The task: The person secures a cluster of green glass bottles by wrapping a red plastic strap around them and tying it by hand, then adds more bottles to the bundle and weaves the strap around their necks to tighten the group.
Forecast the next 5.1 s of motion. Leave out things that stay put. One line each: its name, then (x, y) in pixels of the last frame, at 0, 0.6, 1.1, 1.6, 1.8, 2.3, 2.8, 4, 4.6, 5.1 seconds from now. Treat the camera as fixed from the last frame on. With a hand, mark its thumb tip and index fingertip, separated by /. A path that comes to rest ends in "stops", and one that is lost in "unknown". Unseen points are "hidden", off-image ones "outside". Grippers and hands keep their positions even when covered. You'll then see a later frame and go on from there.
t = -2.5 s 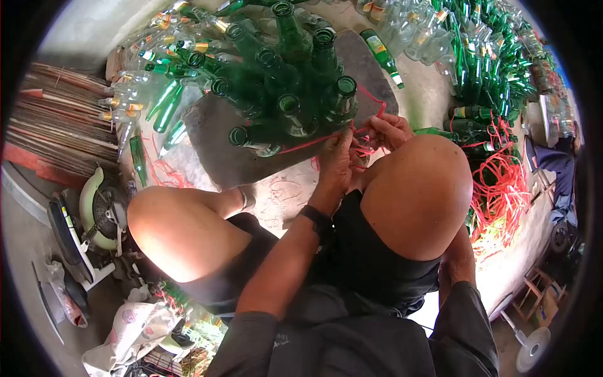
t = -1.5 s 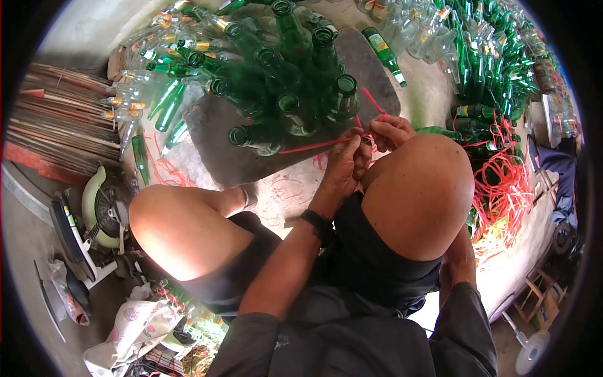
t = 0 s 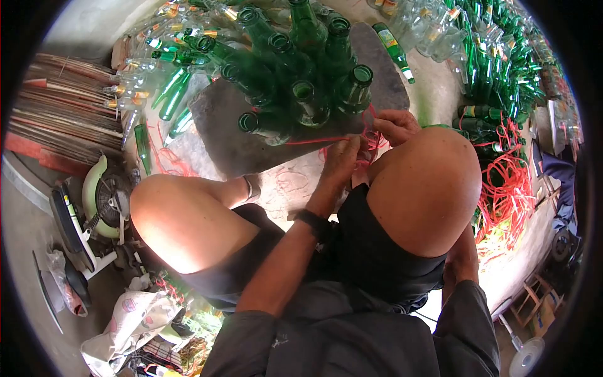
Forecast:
red plastic strap: (345, 139) (349, 128) (347, 132) (341, 135) (343, 131) (344, 126) (348, 125) (345, 134) (351, 128) (354, 127)
left hand: (356, 134)/(368, 142) (361, 127)/(370, 134) (363, 132)/(371, 140) (364, 137)/(366, 142) (364, 129)/(366, 131) (362, 119)/(373, 126) (366, 122)/(374, 129) (365, 122)/(374, 138) (362, 121)/(365, 127) (361, 126)/(363, 126)
right hand: (374, 125)/(374, 133) (382, 134)/(385, 143) (380, 137)/(377, 143) (376, 135)/(374, 143) (370, 139)/(367, 147) (368, 146)/(368, 152) (380, 117)/(367, 123) (375, 124)/(375, 136) (385, 113)/(382, 120) (384, 115)/(382, 124)

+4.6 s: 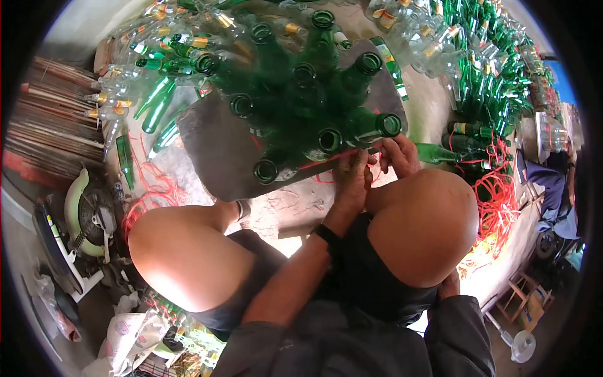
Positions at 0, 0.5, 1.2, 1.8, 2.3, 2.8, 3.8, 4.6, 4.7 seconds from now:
red plastic strap: (351, 154) (354, 154) (357, 151) (356, 152) (343, 155) (338, 155) (329, 160) stops
right hand: (385, 139)/(382, 146) (385, 142)/(382, 150) (387, 135)/(389, 147) (384, 133)/(391, 147) (381, 125)/(375, 133) (370, 141)/(370, 145) (368, 157)/(360, 153) (374, 149)/(366, 150) (375, 146)/(368, 146)

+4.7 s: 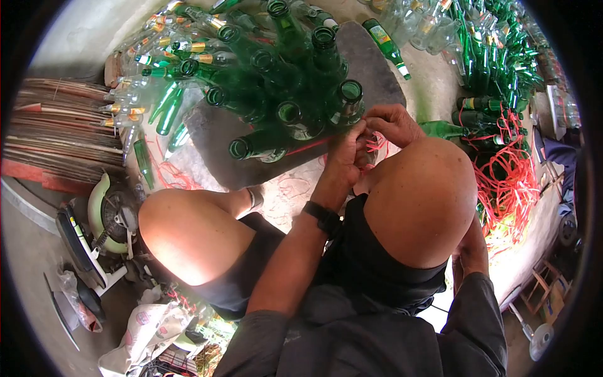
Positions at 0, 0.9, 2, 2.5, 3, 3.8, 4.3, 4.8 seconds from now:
red plastic strap: (322, 142) (325, 137) (324, 139) (328, 137) (335, 132) stops
left hand: (362, 119)/(362, 129) (356, 123)/(360, 126) (353, 129)/(359, 133) (357, 129)/(357, 132) (357, 124)/(364, 126) (364, 122)/(369, 128) (354, 126)/(368, 133) (356, 129)/(362, 131)
right hand: (369, 124)/(363, 125) (360, 96)/(357, 92) (358, 94)/(359, 82) (354, 92)/(354, 82) (374, 114)/(376, 115) (362, 121)/(358, 123) (364, 126)/(358, 128) (361, 125)/(360, 131)

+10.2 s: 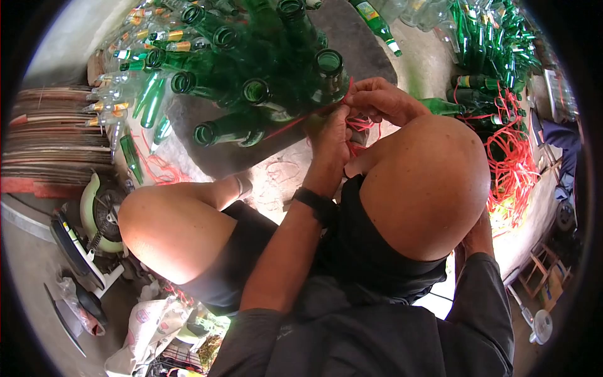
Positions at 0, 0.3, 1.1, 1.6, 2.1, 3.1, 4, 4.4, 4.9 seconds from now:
red plastic strap: (318, 111) (319, 112) (322, 111) (319, 111) (320, 110) (325, 132) stops
left hand: (348, 103)/(347, 97) (349, 101)/(347, 97) (345, 103)/(348, 108) (339, 105)/(344, 115) (340, 110)/(344, 121) (292, 173)/(274, 148) (285, 98)/(260, 76) (288, 97)/(262, 79) (292, 109)/(268, 89)
right hand: (351, 100)/(349, 106) (350, 100)/(350, 107) (351, 94)/(355, 102) (345, 85)/(350, 96) (345, 86)/(353, 95) outside (207, 19)/(191, 7) (209, 28)/(195, 12) (216, 20)/(199, 3)

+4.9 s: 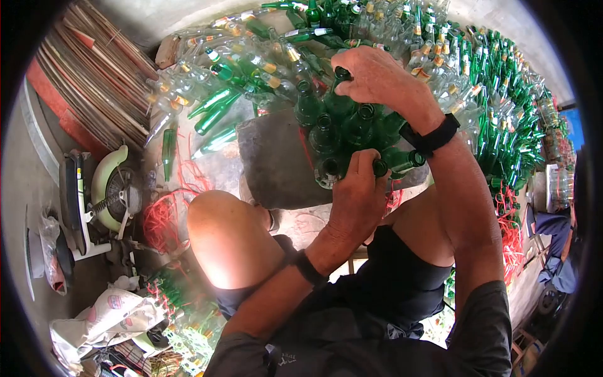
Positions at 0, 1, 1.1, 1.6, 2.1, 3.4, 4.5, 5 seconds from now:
left hand: (385, 173)/(377, 154) (378, 180)/(375, 168) (377, 183)/(375, 170) (381, 185)/(378, 171) (382, 187)/(380, 172) (385, 191)/(381, 175) stops
right hand: (349, 88)/(339, 65) (347, 79)/(352, 72) (347, 80)/(351, 73) (345, 82)/(338, 64) (343, 81)/(342, 65) (340, 77)/(335, 56) (369, 121)/(372, 108) (364, 128)/(375, 117)

